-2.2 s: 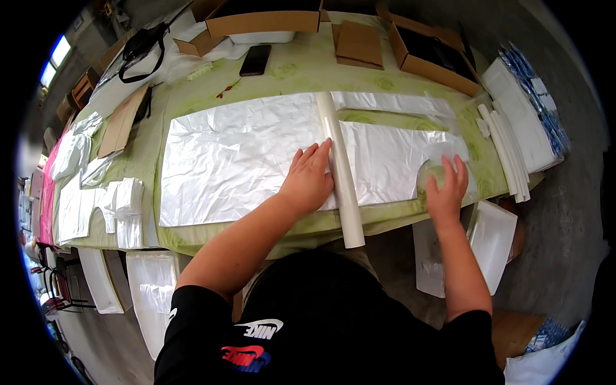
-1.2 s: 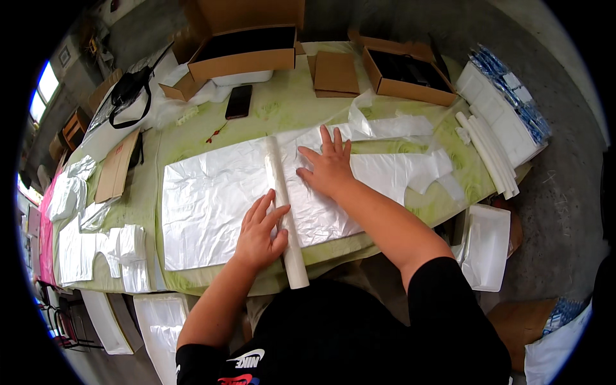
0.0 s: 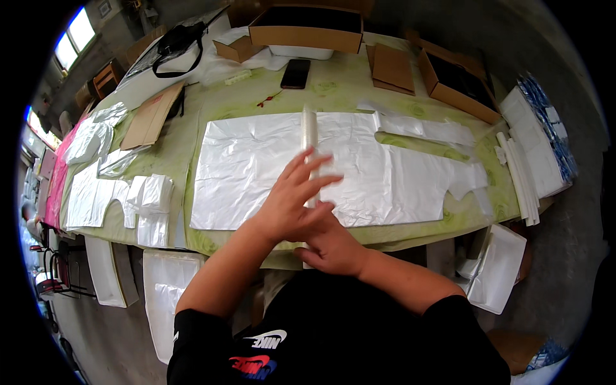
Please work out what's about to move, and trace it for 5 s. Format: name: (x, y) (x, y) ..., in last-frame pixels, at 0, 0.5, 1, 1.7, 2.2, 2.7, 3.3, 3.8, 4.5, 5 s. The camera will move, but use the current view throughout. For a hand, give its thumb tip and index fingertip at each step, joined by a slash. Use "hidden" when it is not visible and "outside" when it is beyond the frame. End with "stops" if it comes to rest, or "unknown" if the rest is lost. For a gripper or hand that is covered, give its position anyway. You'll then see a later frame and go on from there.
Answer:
white foam tube: (311, 183) (291, 184) (254, 182) (202, 184) (288, 186) (333, 199) (350, 211) (393, 265) (377, 218) (379, 148)
thin translucent plastic bag: (284, 173) (273, 172) (251, 173) (204, 170) (281, 166) (325, 188) (337, 197) (344, 198) (348, 198) (350, 192)
left hand: (322, 196)/(330, 173) (289, 193)/(301, 177) (258, 216)/(266, 189) (215, 182)/(193, 157) (289, 173)/(262, 144) (335, 168)/(328, 151) (304, 135)/(302, 139) (312, 151)/(300, 146) (343, 254)/(356, 216) (343, 246)/(367, 210)
right hand: (297, 253)/(292, 240) (281, 262)/(275, 257) (298, 278)/(290, 275) (308, 273)/(303, 269) (304, 255)/(304, 206) (345, 259)/(343, 217) (368, 271)/(375, 219) (431, 335)/(436, 301) (422, 262)/(423, 232) (413, 189)/(411, 160)

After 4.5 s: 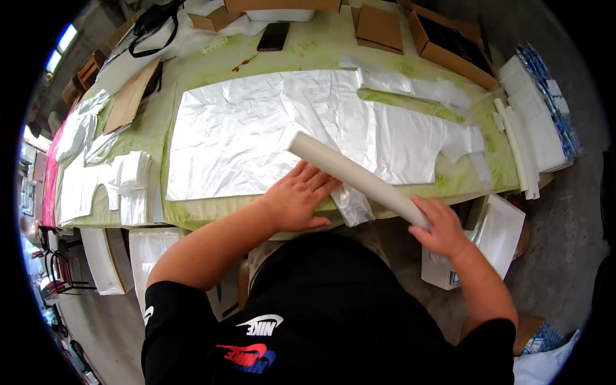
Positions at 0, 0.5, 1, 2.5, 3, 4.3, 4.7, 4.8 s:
white foam tube: (361, 180) (364, 106) (384, 106) stops
thin translucent plastic bag: (330, 159) (332, 152) (341, 168) (322, 144) (332, 179) (327, 164) (302, 214) (302, 222)
left hand: (326, 220)/(339, 178) (327, 211)/(351, 172) (343, 216)/(365, 202) (341, 180)/(325, 134) (310, 211)/(335, 176) (326, 190)/(323, 155) (300, 212)/(308, 211) (298, 215)/(308, 210)
right hand: (413, 230)/(414, 197) (402, 151)/(400, 119) (392, 173)/(383, 144) (335, 159)/(343, 147) (358, 202)/(352, 180) (344, 172)/(340, 141) (322, 214)/(311, 184) (318, 219)/(315, 187)

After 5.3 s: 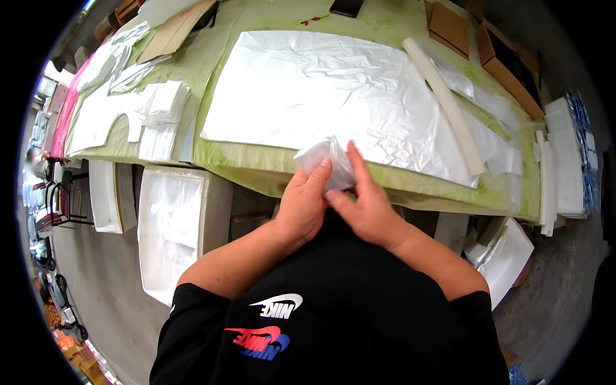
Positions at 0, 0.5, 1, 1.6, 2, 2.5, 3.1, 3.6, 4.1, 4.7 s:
white foam tube: (449, 102) (449, 102) (449, 102) (449, 102) (449, 102) (449, 102) (449, 102) (449, 102) (453, 115) (409, 129)
thin translucent plastic bag: (326, 163) (332, 169) (336, 166) (319, 181) (145, 237) (194, 256) (193, 263) hidden hidden hidden
left hand: (321, 158)/(334, 153) (312, 149)/(324, 145) (327, 176)/(326, 157) (303, 180)/(292, 159) (138, 234)/(134, 225) (198, 255)/(185, 249) (205, 268)/(202, 255) (158, 251)/(158, 251) (333, 163)/(342, 138) (410, 177)/(418, 158)
right hand: (329, 196)/(349, 144) (346, 176)/(350, 158) (352, 177)/(362, 147) (346, 180)/(351, 148) (354, 176)/(353, 157) (357, 175)/(354, 159) (350, 182)/(347, 166) (430, 157)/(432, 143) (449, 181)/(462, 153) (451, 107)/(462, 91)

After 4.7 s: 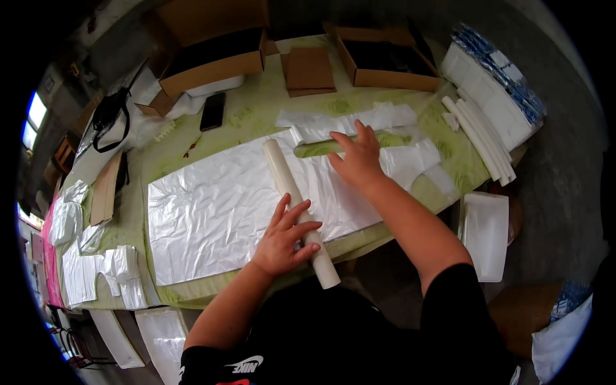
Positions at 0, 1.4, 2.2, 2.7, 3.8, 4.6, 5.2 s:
thin translucent plastic bag: (274, 200) (274, 200) (269, 209) (273, 203) (264, 208) (252, 215) (242, 215)
left hand: (317, 248)/(317, 227) (311, 244)/(314, 226) (359, 213)/(354, 207) (351, 199)/(348, 198) (202, 208)/(196, 194) (267, 225)/(258, 198) (234, 272)/(230, 263)
right hand: (332, 156)/(335, 133) (444, 166)/(458, 149) (386, 247)/(387, 236) (372, 190)/(370, 173) (389, 160)/(392, 141) (355, 185)/(350, 174) (331, 220)/(326, 210)

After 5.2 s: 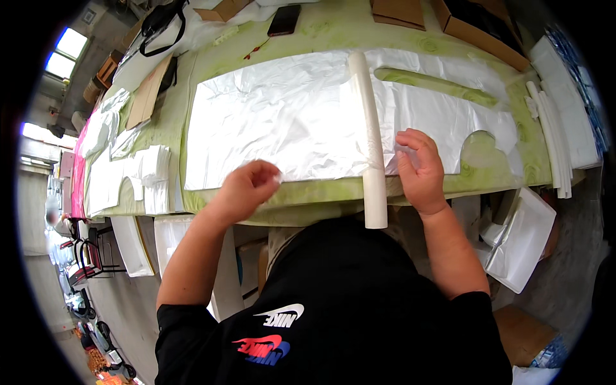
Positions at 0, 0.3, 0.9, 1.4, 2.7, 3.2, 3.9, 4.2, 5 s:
white foam tube: (371, 135) (371, 135) (366, 137) (353, 136) (347, 138) (334, 137) (294, 136) (260, 141) (203, 145)
thin translucent plastic bag: (303, 123) (303, 118) (314, 120) (315, 114) (314, 116) (280, 116) (255, 121) (241, 123) (202, 130)
left hand: (278, 185)/(276, 174) (293, 93)/(284, 81) (346, 134)/(347, 105) (354, 132)/(362, 123) (350, 138)/(358, 124) (293, 137)/(298, 126) (293, 121)/(303, 113) (263, 134)/(268, 125) (225, 151)/(195, 124)
right hand: (402, 155)/(401, 142) (398, 156)/(395, 143) (374, 171)/(371, 154) (373, 142)/(369, 128) (384, 101)/(392, 69) (312, 160)/(307, 136) (277, 190)/(269, 183) (260, 208)/(253, 201) (284, 232)/(272, 228)

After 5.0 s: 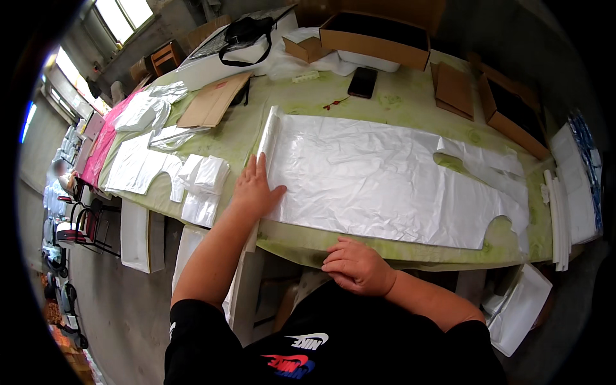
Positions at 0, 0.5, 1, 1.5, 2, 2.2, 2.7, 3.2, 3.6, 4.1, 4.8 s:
white foam tube: (261, 175) (297, 171) (374, 196) (408, 205) (418, 228) (426, 242) (433, 280) (429, 287) (441, 255) (432, 191) (459, 181)
thin translucent plastic bag: (266, 162) (294, 157) (364, 179) (388, 189) (396, 211) (392, 204) (396, 203) (395, 192) (393, 212) stops
left hand: (283, 188)/(260, 153) (305, 171)/(281, 142) (374, 185)/(366, 151) (365, 136)/(356, 121) (368, 141)/(362, 141) (368, 145)/(360, 140) (373, 141)/(363, 131) (404, 243)/(407, 194) (374, 273)/(403, 219) (374, 261)/(406, 240) (391, 254)/(413, 229)
right hand: (333, 277)/(326, 271) (341, 258)/(339, 232) (372, 254)/(379, 212) (404, 272)/(407, 230) (413, 286)/(426, 241) (429, 315)/(440, 271) (437, 362)/(453, 330) (443, 363)/(455, 333) (458, 316)/(470, 284) (460, 243)/(462, 212) (399, 240)/(397, 224)

